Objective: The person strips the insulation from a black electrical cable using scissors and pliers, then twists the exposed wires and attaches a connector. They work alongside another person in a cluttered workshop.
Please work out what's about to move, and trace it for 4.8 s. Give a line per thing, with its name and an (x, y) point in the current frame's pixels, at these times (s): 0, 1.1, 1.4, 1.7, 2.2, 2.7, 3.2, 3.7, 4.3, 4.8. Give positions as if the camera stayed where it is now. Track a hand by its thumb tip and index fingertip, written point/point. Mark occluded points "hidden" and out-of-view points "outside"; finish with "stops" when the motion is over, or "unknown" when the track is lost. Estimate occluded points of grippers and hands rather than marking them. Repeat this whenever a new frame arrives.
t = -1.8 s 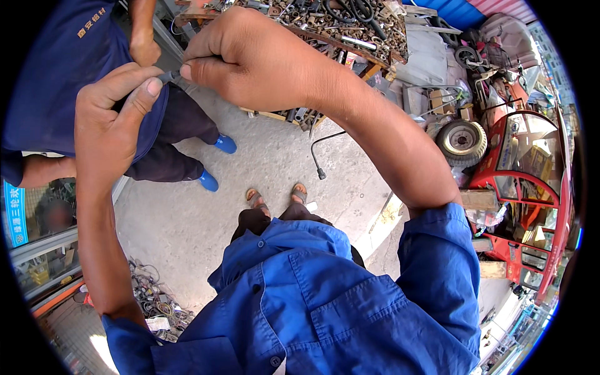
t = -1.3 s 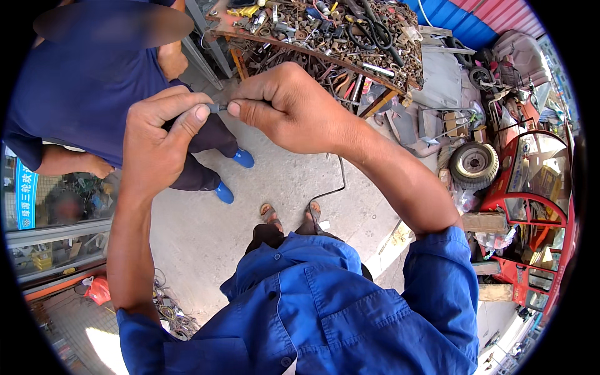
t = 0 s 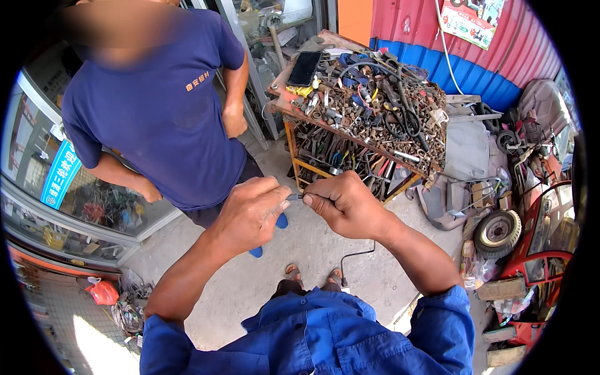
black cable with grey sleeve and end connectors: (293, 197) (296, 206) (298, 211) (296, 211) (304, 219) (308, 226) (311, 235) (312, 219) (317, 222) (318, 221)
left hand: (284, 203)/(289, 193) (297, 208)/(290, 205) (297, 215)/(294, 214) (295, 215)/(293, 212) (298, 214)/(301, 233) (307, 227)/(302, 227) (308, 236)/(304, 246) (312, 222)/(314, 214) (313, 225)/(315, 218) (319, 224)/(315, 219)
right hand: (311, 203)/(316, 205) (310, 212)/(319, 214) (307, 214)/(308, 215) (315, 225)/(320, 224) (319, 224)/(317, 219) (331, 237)/(325, 227) (324, 239)/(322, 234) (328, 229)/(332, 227) (326, 228)/(328, 231) (331, 229)/(332, 224)

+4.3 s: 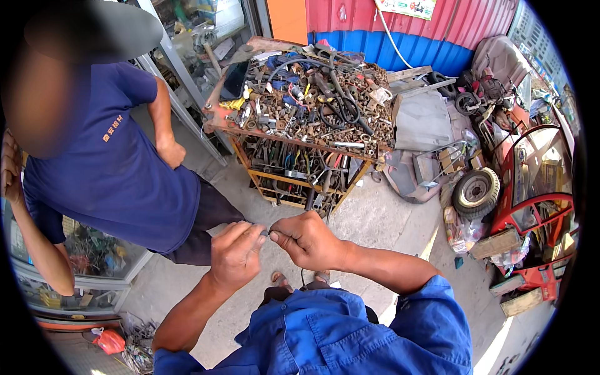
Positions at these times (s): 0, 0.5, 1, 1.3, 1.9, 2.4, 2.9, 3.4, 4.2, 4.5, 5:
left hand: (262, 236)/(261, 229) (265, 235)/(263, 230) (267, 242)/(261, 240) (269, 239)/(266, 242) (236, 215)/(262, 228) (228, 226)/(254, 231) (234, 234)/(250, 232) (237, 239)/(244, 235) (262, 243)/(261, 234) (261, 244)/(261, 236) (260, 251)/(259, 240)
right hand: (274, 237)/(277, 239) (280, 236)/(280, 231) (294, 248)/(287, 242) (278, 244)/(286, 243) (278, 229)/(284, 231) (277, 229)/(282, 231) (277, 229)/(283, 232) (279, 231)/(281, 231) (279, 238)/(282, 238) (279, 242)/(278, 241) (274, 249)/(280, 249)

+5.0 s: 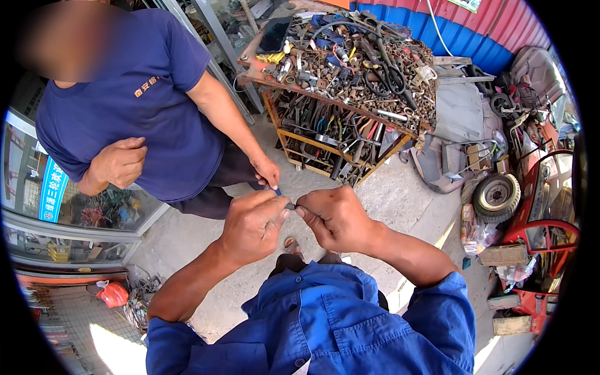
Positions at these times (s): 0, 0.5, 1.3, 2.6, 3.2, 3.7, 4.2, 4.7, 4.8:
black cable with grey sleeve and end connectors: (291, 206) (292, 214) (296, 229) (289, 211) (293, 216) (292, 220) stops
left hand: (286, 214)/(287, 202) (289, 220)/(292, 211) (296, 229)/(289, 243) (293, 214)/(291, 206) (291, 223)/(291, 212) stops
right hand: (302, 214)/(308, 214) (311, 224)/(315, 222) (321, 235)/(315, 229) (307, 216)/(314, 218) (304, 220)/(311, 223) (308, 228)/(310, 227) (311, 232)/(313, 230) stops

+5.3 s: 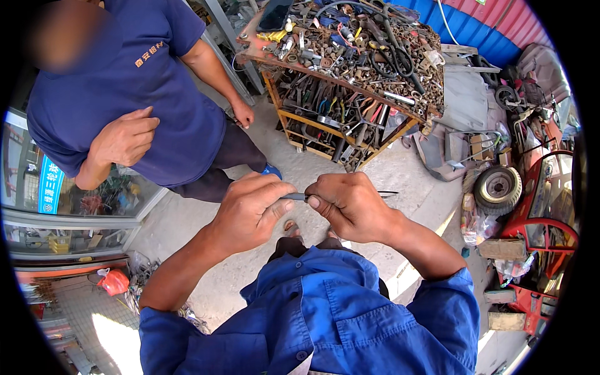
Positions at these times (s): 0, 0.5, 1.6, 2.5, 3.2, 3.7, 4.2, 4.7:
black cable with grey sleeve and end connectors: (295, 197) (296, 202) (293, 203) (292, 192) (288, 175) (281, 153) (285, 142) (283, 135)
left hand: (290, 206)/(291, 190) (288, 211)/(291, 197) (289, 206)/(289, 198) (290, 203)/(290, 182) (282, 178)/(282, 173) (276, 155)/(278, 153) (242, 131)/(264, 131) (249, 139)/(260, 132)
right hand: (312, 202)/(315, 201) (311, 207)/(317, 207) (305, 211)/(309, 211) (310, 198)/(320, 201) (305, 178)/(312, 180) (296, 155)/(304, 161) (305, 146)/(307, 155) (303, 136)/(307, 147)

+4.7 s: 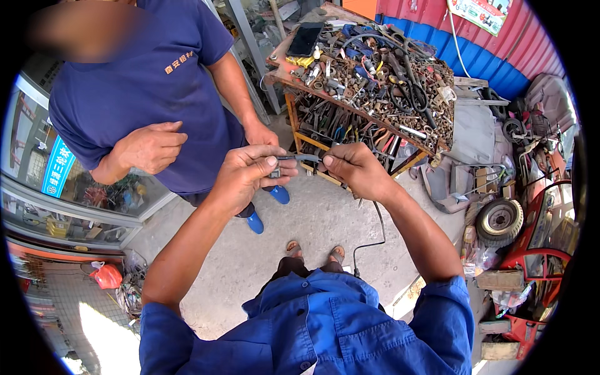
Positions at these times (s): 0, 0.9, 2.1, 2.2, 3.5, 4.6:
black cable with grey sleeve and end connectors: (307, 157) (315, 123) (281, 68) stops
left hand: (276, 158)/(285, 152) (255, 136)/(268, 133) (189, 188)/(194, 185) (181, 187)/(187, 183) (113, 237)/(113, 225) (116, 235)/(118, 227)
right hand: (325, 161)/(327, 171) (315, 123)/(310, 141) (311, 87)/(307, 71) (312, 87)/(308, 71) (309, 90)/(306, 77) (313, 92)/(310, 79)

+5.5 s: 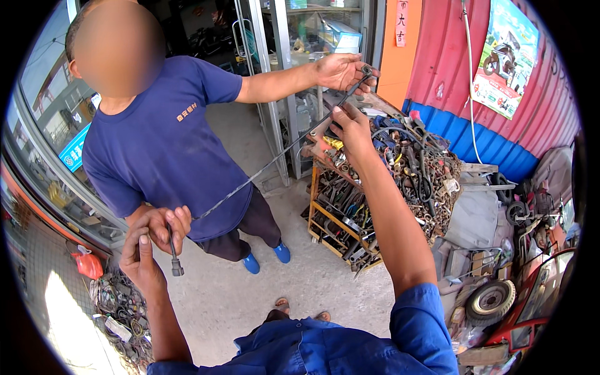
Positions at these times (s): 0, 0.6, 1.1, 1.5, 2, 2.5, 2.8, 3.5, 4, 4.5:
black cable with grey sleeve and end connectors: (281, 155) (317, 168) (331, 133) (336, 137) (338, 162) (342, 164) (329, 196) (301, 174) (287, 150) (303, 155)
left hand: (142, 236)/(148, 229) (138, 216)/(142, 211) (227, 151)/(227, 119) (269, 134)/(274, 98) (303, 157)/(348, 143) (304, 171)/(344, 142) (306, 214)/(332, 182) (317, 192)/(313, 174) (303, 153)/(300, 159) (272, 156)/(273, 129)
right hand: (336, 108)/(337, 105) (351, 112)/(339, 117) (340, 154)/(327, 164) (344, 161)/(329, 169) (349, 184)/(328, 198) (362, 173)/(352, 205) (354, 193)/(357, 227) (324, 195)/(306, 215) (304, 171)/(304, 180) (324, 169)/(310, 195)

